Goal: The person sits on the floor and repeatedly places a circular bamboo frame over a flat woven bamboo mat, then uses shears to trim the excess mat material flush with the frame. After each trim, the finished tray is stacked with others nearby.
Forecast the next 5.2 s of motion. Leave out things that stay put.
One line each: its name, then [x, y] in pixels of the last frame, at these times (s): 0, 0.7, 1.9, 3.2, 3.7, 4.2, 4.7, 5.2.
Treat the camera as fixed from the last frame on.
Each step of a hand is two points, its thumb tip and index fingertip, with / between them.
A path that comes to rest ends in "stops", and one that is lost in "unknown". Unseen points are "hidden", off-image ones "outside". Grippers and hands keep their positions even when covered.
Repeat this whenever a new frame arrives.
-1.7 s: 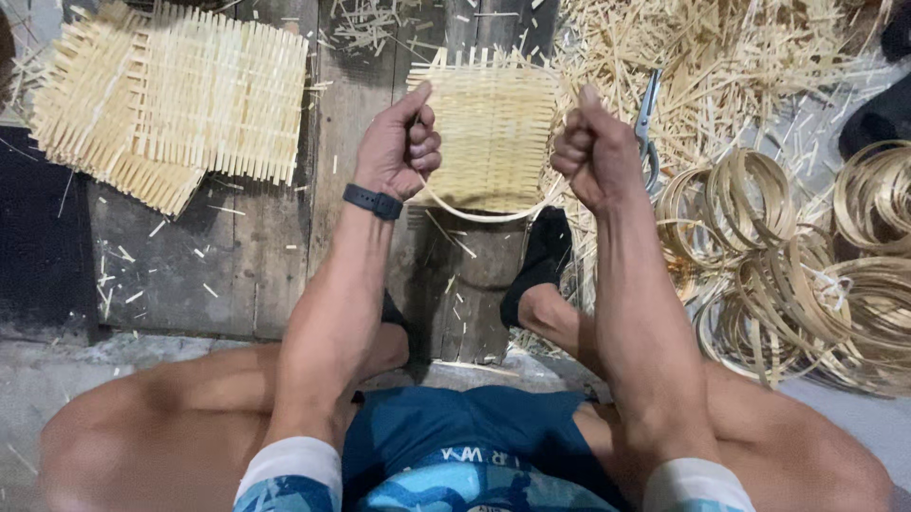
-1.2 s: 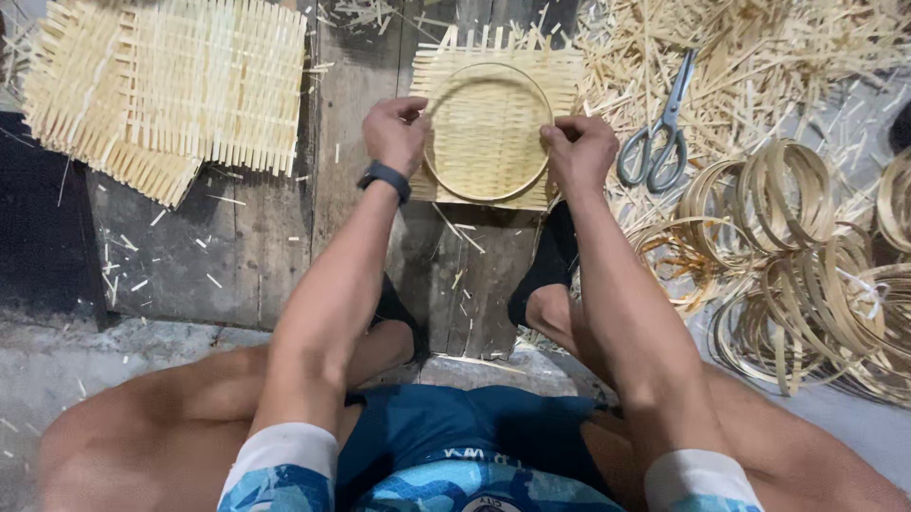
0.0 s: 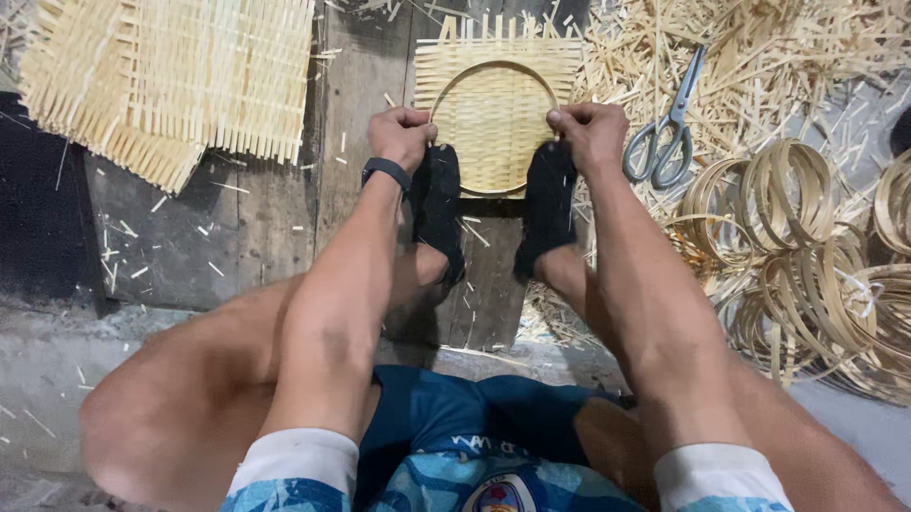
metal shears: [670, 128] [670, 128] [670, 128] [655, 141] [594, 156] [588, 138] [589, 134] [594, 132]
round wooden mold with knob: hidden hidden hidden [511, 116] [515, 114] [521, 129] [511, 136] [512, 135]
woven bamboo mat: [495, 117] [510, 82] [511, 101] [518, 102] [517, 102] [525, 119] [516, 124] [515, 123]
circular bamboo frame: [492, 128] [502, 113] [506, 105] [509, 116] [513, 114] [520, 129] [509, 136] [510, 135]
left hand: [432, 129]/[426, 119] [486, 50]/[485, 41] [511, 89]/[503, 51] [525, 164]/[517, 85] [535, 161]/[524, 85] [527, 178]/[534, 100] [511, 187]/[531, 115] [524, 181]/[515, 95]
right hand: [554, 117]/[560, 114] [461, 185]/[463, 124] [685, 91]/[690, 98] [607, 158]/[599, 168] [589, 176]/[617, 157] [599, 159]/[628, 153] [599, 146]/[615, 139] [592, 152]/[624, 146]

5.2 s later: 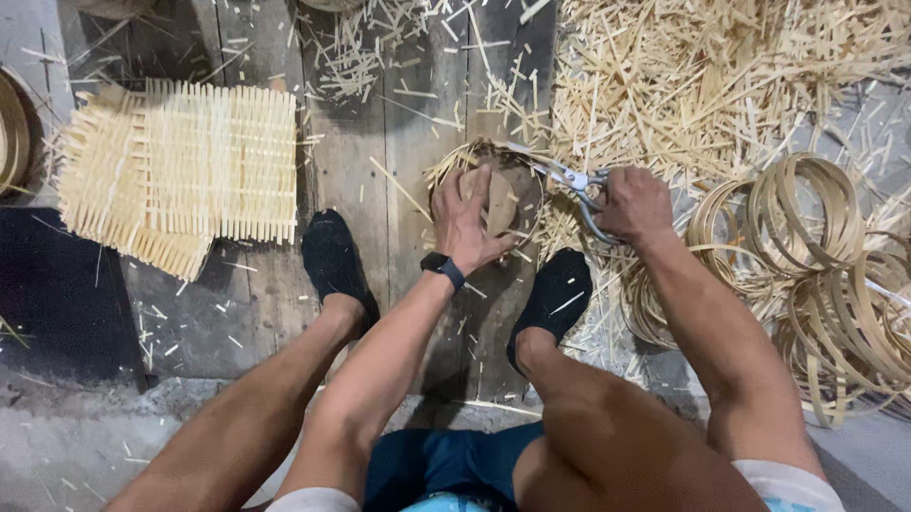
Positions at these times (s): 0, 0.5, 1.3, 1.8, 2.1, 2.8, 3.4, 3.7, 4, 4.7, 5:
metal shears: [578, 185] [562, 179] [566, 186] [552, 187] [560, 190] [559, 196] [658, 148] [650, 153] stops
round wooden mold with knob: [490, 201] [492, 209] [481, 211] [484, 212] [478, 211] [472, 219] [485, 220] [497, 230] [493, 228] [490, 201] [494, 201]
circular bamboo frame: [488, 201] [492, 209] [481, 213] [484, 213] [478, 212] [472, 219] [483, 220] [495, 227] [491, 228] [491, 201] [495, 200]
left hand: [509, 240]/[487, 166] [494, 254]/[512, 185] [488, 254]/[494, 179] [507, 250]/[487, 171] [507, 243]/[490, 171] [482, 267]/[514, 210] [480, 179]/[459, 164] [508, 179]/[495, 171] [469, 169]/[460, 165] [468, 239]/[477, 237] [477, 241]/[482, 241]
right hand: [579, 203]/[613, 193] [576, 201]/[612, 181] [570, 206]/[607, 191] [572, 205]/[598, 186] [570, 206]/[600, 189] [569, 205]/[594, 191] [623, 185]/[639, 180] [537, 211]/[541, 213] [537, 222]/[544, 220] [538, 239]/[535, 243] [533, 240]/[532, 244]

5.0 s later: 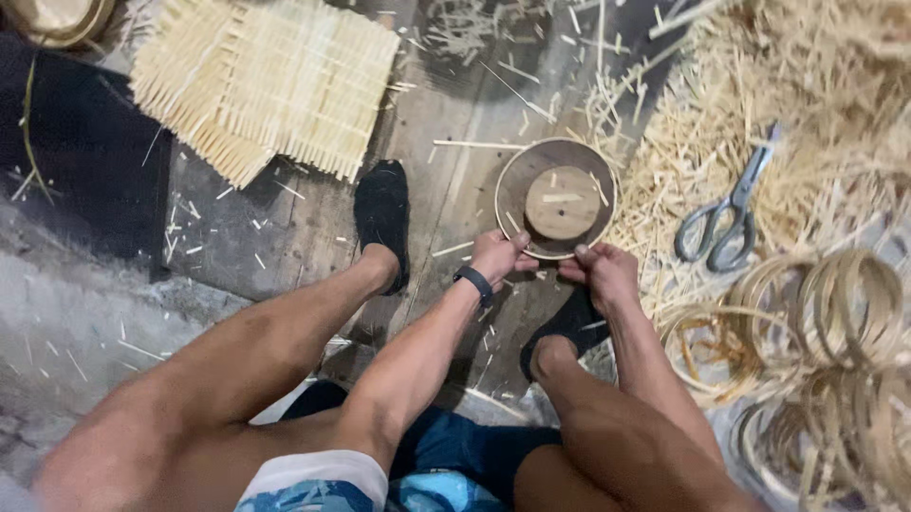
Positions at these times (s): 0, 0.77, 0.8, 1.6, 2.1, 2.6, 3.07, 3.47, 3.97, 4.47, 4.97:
round wooden mold with knob: [557, 199] [600, 219] [600, 220] [684, 230] [669, 249] [702, 240] [702, 240] [702, 240] [702, 240] [702, 240] [703, 232]
woven bamboo mat: hidden [604, 186] [606, 185] [511, 175] [592, 102] [643, 160] [646, 13] outside outside outside outside
circular bamboo frame: [557, 199] [604, 186] [606, 185] [511, 175] [592, 102] [643, 160] [646, 13] outside outside outside outside
woven bamboo mat: [309, 85] [309, 85] [309, 85] [309, 85] [309, 85] [309, 85] [309, 85] [309, 85] [309, 85] [442, 26] [560, 177]
left hand: [526, 234]/[530, 236] [598, 204]/[590, 181] [599, 201]/[590, 178] [541, 231]/[545, 200] [516, 183]/[547, 166] [541, 230]/[574, 207] [533, 117]/[571, 96] outside outside [393, 117]/[401, 106] [499, 170]/[507, 160]
right hand: [584, 247]/[580, 251] [581, 228]/[599, 208] [582, 228]/[600, 207] [651, 236]/[728, 211] [654, 223]/[699, 200] [696, 189]/[660, 169] [657, 233]/[630, 227] [568, 261]/[569, 257] [582, 258]/[583, 257] [613, 253]/[618, 246] [686, 224]/[725, 211]

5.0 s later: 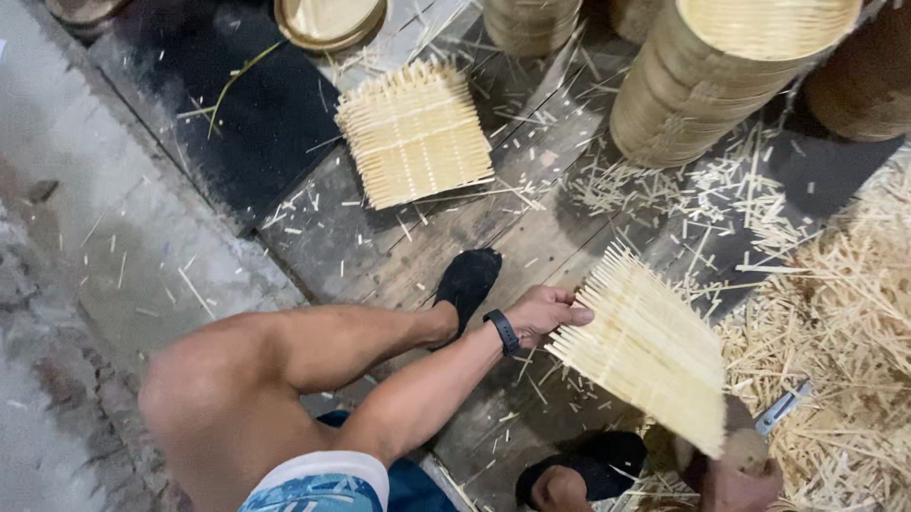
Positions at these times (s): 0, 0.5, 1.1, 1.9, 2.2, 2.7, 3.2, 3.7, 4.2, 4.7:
woven bamboo mat: [648, 346] [730, 332] [646, 345] [647, 355] [656, 362] [668, 361] stops
circular bamboo frame: hidden hidden hidden hidden hidden outside outside [875, 486] [731, 502] [716, 504]
left hand: [590, 314]/[595, 309] [618, 295]/[630, 277] [576, 307]/[587, 291] [570, 320]/[566, 307] [561, 311]/[553, 285] [552, 292]/[542, 270] [748, 382]/[758, 352] [777, 372]/[784, 389] [766, 359]/[760, 388] [799, 306]/[728, 366]
right hand: [719, 434]/[751, 439] [653, 377]/[640, 366] [720, 385]/[687, 365] [658, 380]/[673, 380] [747, 438]/[774, 448] outside outside [899, 465]/outside [780, 417]/[802, 418] [754, 399]/[768, 396]

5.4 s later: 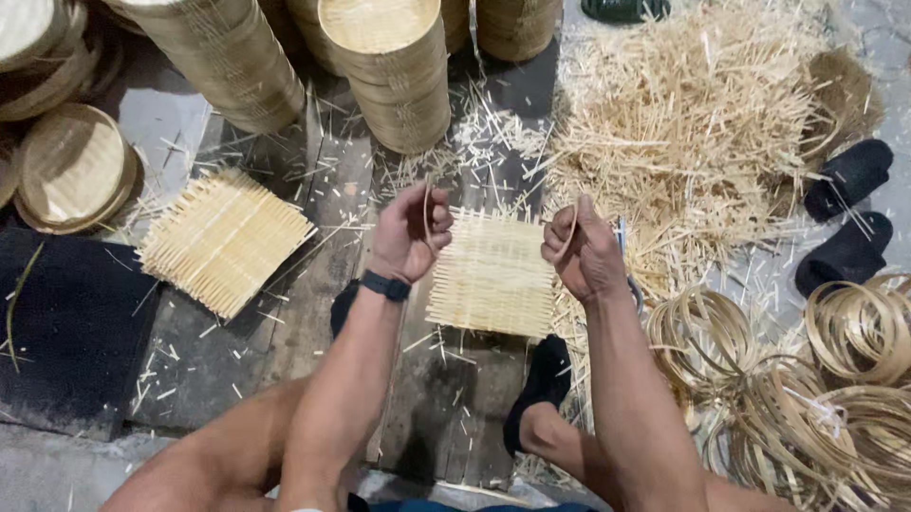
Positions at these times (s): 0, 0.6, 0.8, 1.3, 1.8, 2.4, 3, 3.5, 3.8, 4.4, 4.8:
circular bamboo frame: [501, 245] [488, 286] [493, 280] [503, 255] [496, 271] [487, 288] [486, 291] [489, 286] [496, 283] [486, 292] [488, 270]
left hand: [417, 182]/[428, 201] [461, 214]/[456, 239] [463, 224]/[450, 248] [437, 232]/[431, 268] [442, 261]/[444, 262] [441, 281]/[435, 276] [441, 285]/[436, 277] [465, 251]/[460, 241] [492, 241]/[492, 238] [491, 238]/[485, 245] [490, 263]/[484, 240]
right hand: [589, 197]/[566, 225] [542, 219]/[543, 254] [538, 219]/[563, 247] [571, 220]/[560, 240] [544, 273]/[547, 268] [533, 291]/[538, 286] [532, 291]/[536, 287] [476, 322]/[495, 269] [462, 325]/[472, 279] [507, 250]/[507, 259] [599, 260]/[602, 262]

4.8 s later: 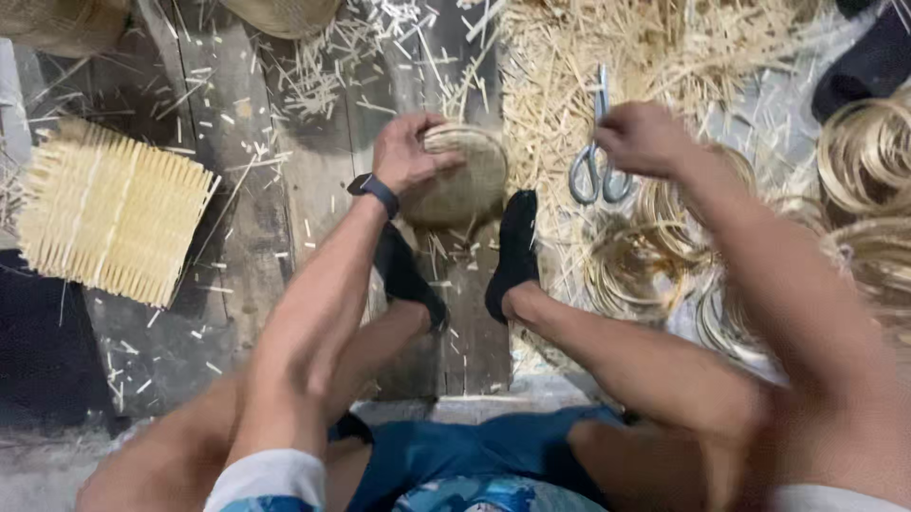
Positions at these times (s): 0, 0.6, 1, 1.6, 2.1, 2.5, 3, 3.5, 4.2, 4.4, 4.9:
metal shears: [601, 149] [596, 169] [621, 241] [597, 207] [533, 208] [534, 201] [530, 198] [518, 192] [527, 193] [514, 188] [531, 196]
woven bamboo mat: [453, 176] [450, 203] [440, 192] [446, 203] [451, 212] [449, 214] [445, 205] [451, 196] [448, 203] [451, 202] [453, 210]
circular bamboo frame: [453, 176] [447, 210] [435, 203] [445, 209] [453, 217] [450, 219] [451, 218] [454, 210] [449, 215] [453, 212] [453, 222]
left hand: [454, 168]/[441, 136] [471, 216]/[415, 179] [463, 228]/[435, 169] [473, 232]/[437, 180] [478, 244]/[453, 183] [469, 252]/[469, 189] [478, 230]/[433, 180] [485, 242]/[456, 178] [481, 239]/[432, 183] [478, 244]/[447, 182] [467, 265]/[467, 197]
right hand: [596, 137]/[600, 135] [580, 208]/[608, 190] [608, 252]/[625, 253] [586, 190]/[593, 217] [552, 221]/[563, 206] [543, 212]/[563, 193] [538, 215]/[569, 184] [530, 198]/[550, 182] [535, 201]/[559, 178] [528, 203]/[547, 170] [540, 201]/[555, 182]

